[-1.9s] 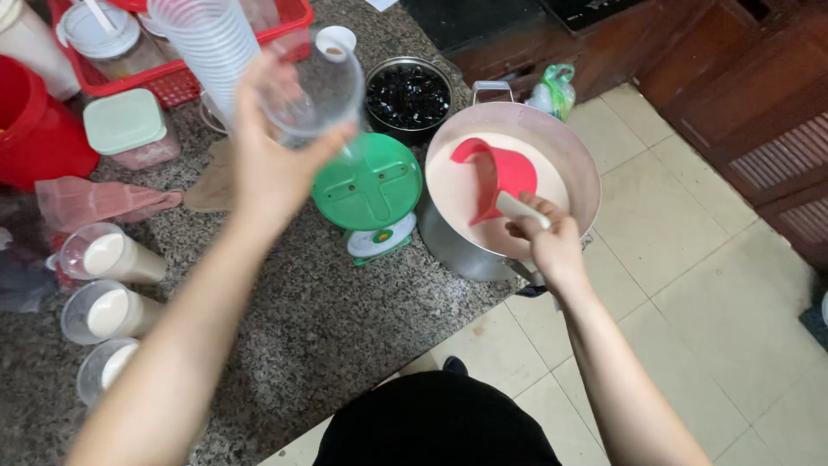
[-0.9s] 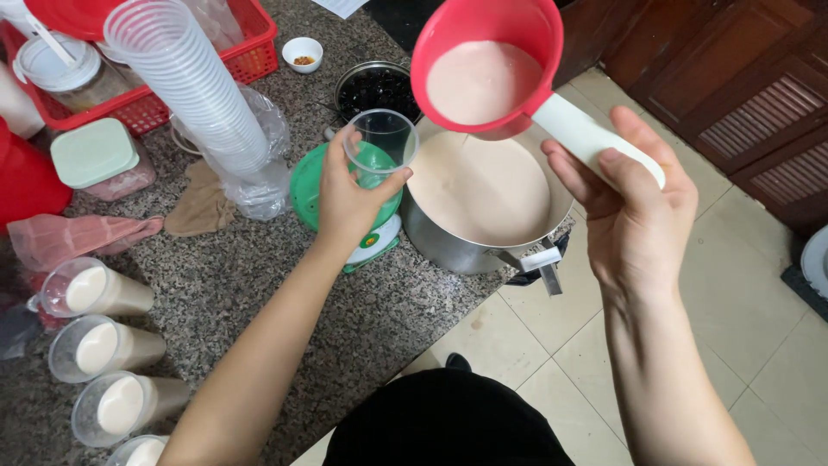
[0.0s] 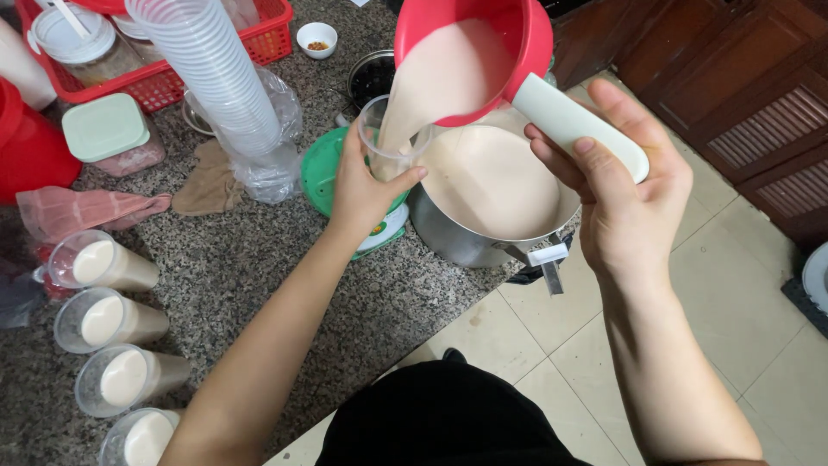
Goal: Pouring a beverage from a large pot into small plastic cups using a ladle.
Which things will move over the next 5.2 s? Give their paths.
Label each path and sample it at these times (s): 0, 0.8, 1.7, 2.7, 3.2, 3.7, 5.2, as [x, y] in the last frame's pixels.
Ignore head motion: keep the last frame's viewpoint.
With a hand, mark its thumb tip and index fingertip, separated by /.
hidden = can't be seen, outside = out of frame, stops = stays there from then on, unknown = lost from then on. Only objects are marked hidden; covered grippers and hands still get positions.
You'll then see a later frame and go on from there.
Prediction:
red ladle with white handle: [484, 58] [480, 69] [472, 81] [467, 83] [464, 83] [462, 83] [511, 143]
left hand: [424, 172]/[369, 112] [381, 186]/[334, 144] [380, 192]/[331, 152] [385, 195]/[335, 152] [385, 195]/[335, 153] [387, 197]/[335, 154] [416, 160]/[329, 93]
right hand: [591, 139]/[597, 85] [584, 144]/[597, 86] [577, 151]/[589, 95] [569, 154]/[582, 98] [564, 156]/[576, 100] [560, 154]/[572, 110] [611, 181]/[606, 152]

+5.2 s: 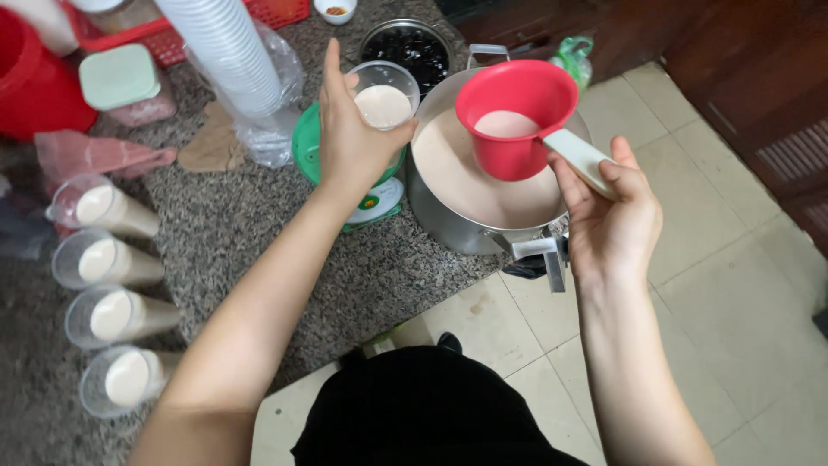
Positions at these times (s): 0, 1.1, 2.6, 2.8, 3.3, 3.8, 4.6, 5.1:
red ladle with white handle: [520, 120] [482, 100] [468, 138] [473, 139] [454, 116] stops
clear plastic cup: [383, 101] outside [259, 256] [242, 260] [12, 274] outside outside outside
pink cloth: [96, 157] [96, 157] [96, 157] [96, 157] [96, 157] [96, 157] [35, 109] [55, 121]
knotted plastic bag with dark contents: [21, 230] [21, 230] [21, 230] [21, 230] [21, 230] [21, 230] [21, 230] outside
left hand: [414, 124]/[327, 41] [56, 328]/outside [280, 275]/[213, 210] [261, 280]/[189, 213] [37, 294]/outside outside outside outside
right hand: [610, 165]/[613, 136] [515, 134]/[516, 137] [475, 214]/[494, 198] [470, 226]/[500, 206] [363, 253]/[369, 242] [109, 138]/[105, 133] [64, 159]/[47, 143] outside

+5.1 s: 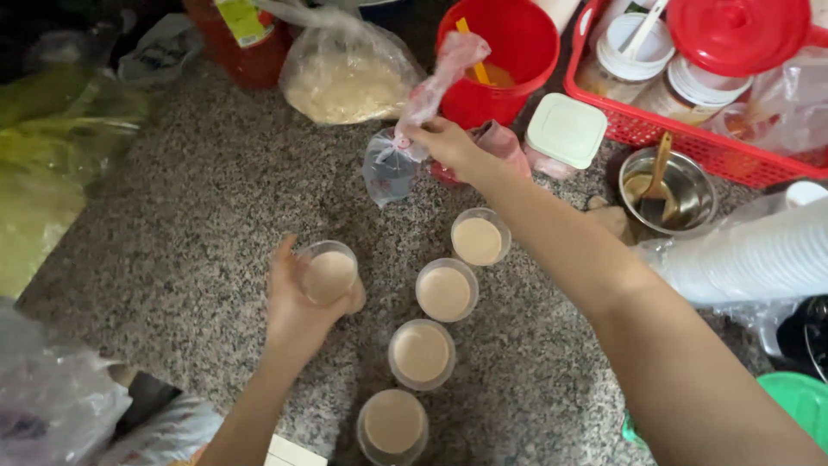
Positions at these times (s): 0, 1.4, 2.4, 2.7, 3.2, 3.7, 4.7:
clear plastic cup: [330, 276] [392, 258] [399, 256] [389, 247] [376, 239] [378, 240] [380, 137]
knotted plastic bag with dark contents: [399, 149] [609, 320] [683, 326] [662, 322] stops
small red plastic packet: [444, 171] [444, 171] [444, 171] [444, 171] [453, 181] [578, 115] [567, 118]
left hand: [351, 294]/[289, 236] [407, 282]/[381, 213] [411, 286]/[390, 214] [406, 281]/[383, 207] [394, 275]/[376, 204] [397, 278]/[376, 208] [405, 164]/[365, 104]
right hand: [405, 128]/[408, 123] [557, 321]/[636, 355] [603, 305]/[642, 317] [498, 208]/[489, 196] [467, 201]/[462, 189] [543, 167]/[559, 132] [475, 269]/[517, 206]

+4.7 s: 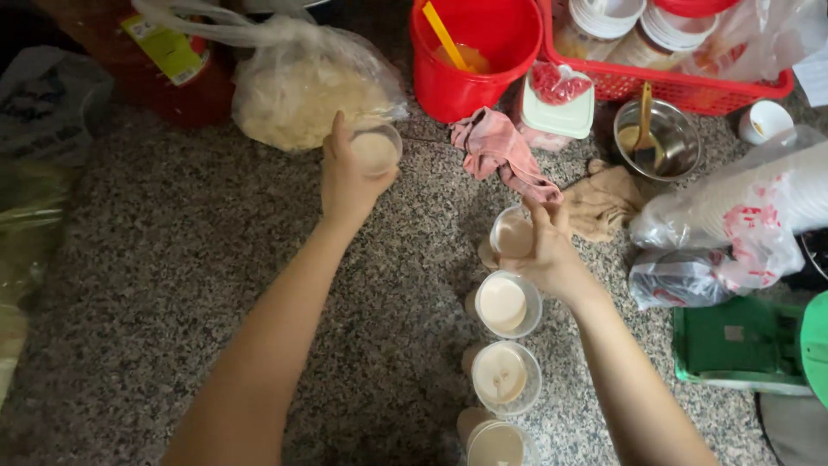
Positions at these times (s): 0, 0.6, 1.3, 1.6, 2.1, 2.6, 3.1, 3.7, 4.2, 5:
clear plastic cup: [514, 236] [410, 211] [353, 209] stops
clear plastic cup: [505, 304] [505, 304] [505, 304] [505, 304] [484, 309] [367, 274] [337, 269] stops
clear plastic cup: [502, 375] [502, 375] [502, 375] [502, 375] [502, 375] [502, 375] [502, 375] [502, 375] [486, 377] [328, 337]
left hand: [395, 170]/[337, 110] [363, 203]/[305, 135] [363, 246]/[323, 207] [415, 319]/[399, 283] [460, 309]/[454, 308] [337, 261]/[339, 264] [306, 259]/[311, 261] [328, 299]/[312, 292] [453, 361]/[456, 357] [296, 327]/[305, 314]
right hand: [497, 268]/[527, 194] [392, 241]/[416, 174] [345, 230]/[385, 179] [466, 245]/[476, 219] [522, 296]/[513, 290] [404, 278]/[392, 261] [373, 273]/[361, 260] [452, 270]/[445, 252] [514, 361]/[506, 350] [354, 336]/[345, 318]

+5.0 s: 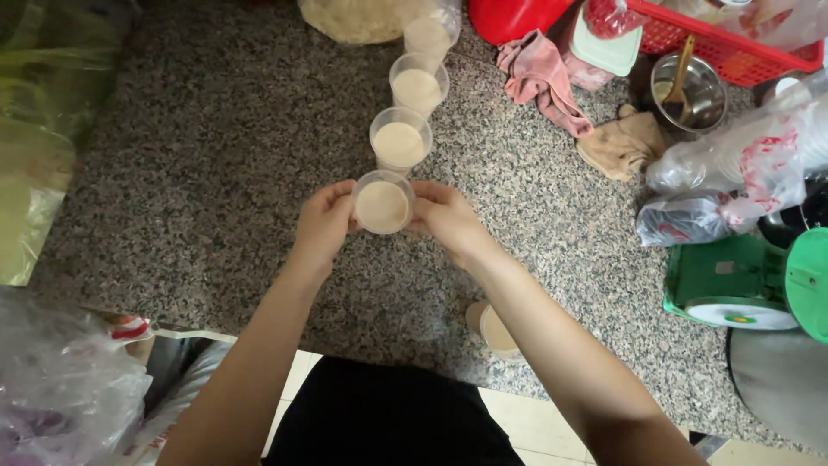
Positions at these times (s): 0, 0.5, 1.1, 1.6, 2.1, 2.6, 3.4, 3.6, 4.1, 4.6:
clear plastic cup: [493, 329] [493, 329] [509, 320] [449, 314] [382, 250] [363, 249] stops
pink cloth: [543, 79] [543, 79] [543, 79] [543, 79] [543, 79] [543, 79] [543, 79] [544, 68] [507, 205] outside
left hand: [352, 194]/[359, 188] [345, 207]/[326, 190] [474, 310]/[476, 298] [415, 302]/[419, 292] [354, 241]/[358, 233] [367, 252]/[368, 211] [448, 253]/[454, 205] [447, 249]/[458, 203] [465, 261]/[450, 245] [585, 399]/[601, 391]
right hand: [409, 202]/[398, 191] [438, 219]/[435, 191] [552, 319]/[542, 306] [487, 314]/[476, 299] [415, 249]/[405, 236] [437, 263]/[431, 246] [549, 154]/[539, 141] [544, 109]/[540, 90] [518, 230]/[519, 222] outside/[675, 446]

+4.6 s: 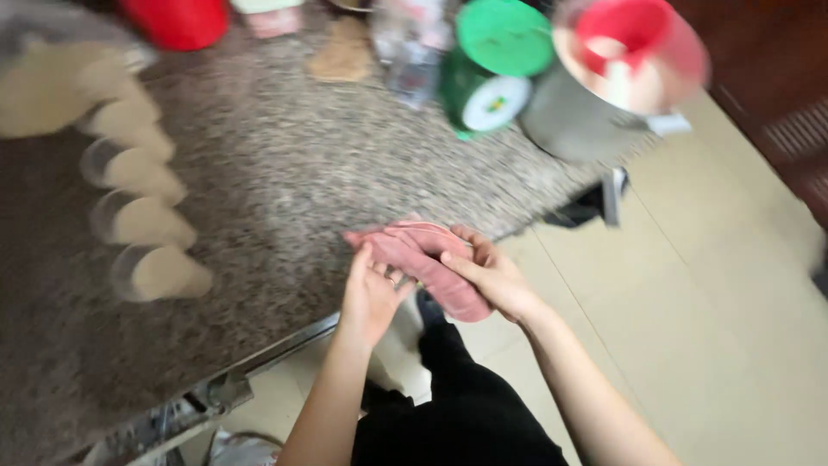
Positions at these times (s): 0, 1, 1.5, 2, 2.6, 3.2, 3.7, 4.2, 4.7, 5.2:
pink cloth: [424, 261] outside outside outside outside outside outside outside hidden hidden
left hand: [365, 245]/[390, 231] outside outside outside outside outside outside outside outside outside
right hand: [449, 253]/[447, 225] outside outside outside outside outside outside outside outside outside

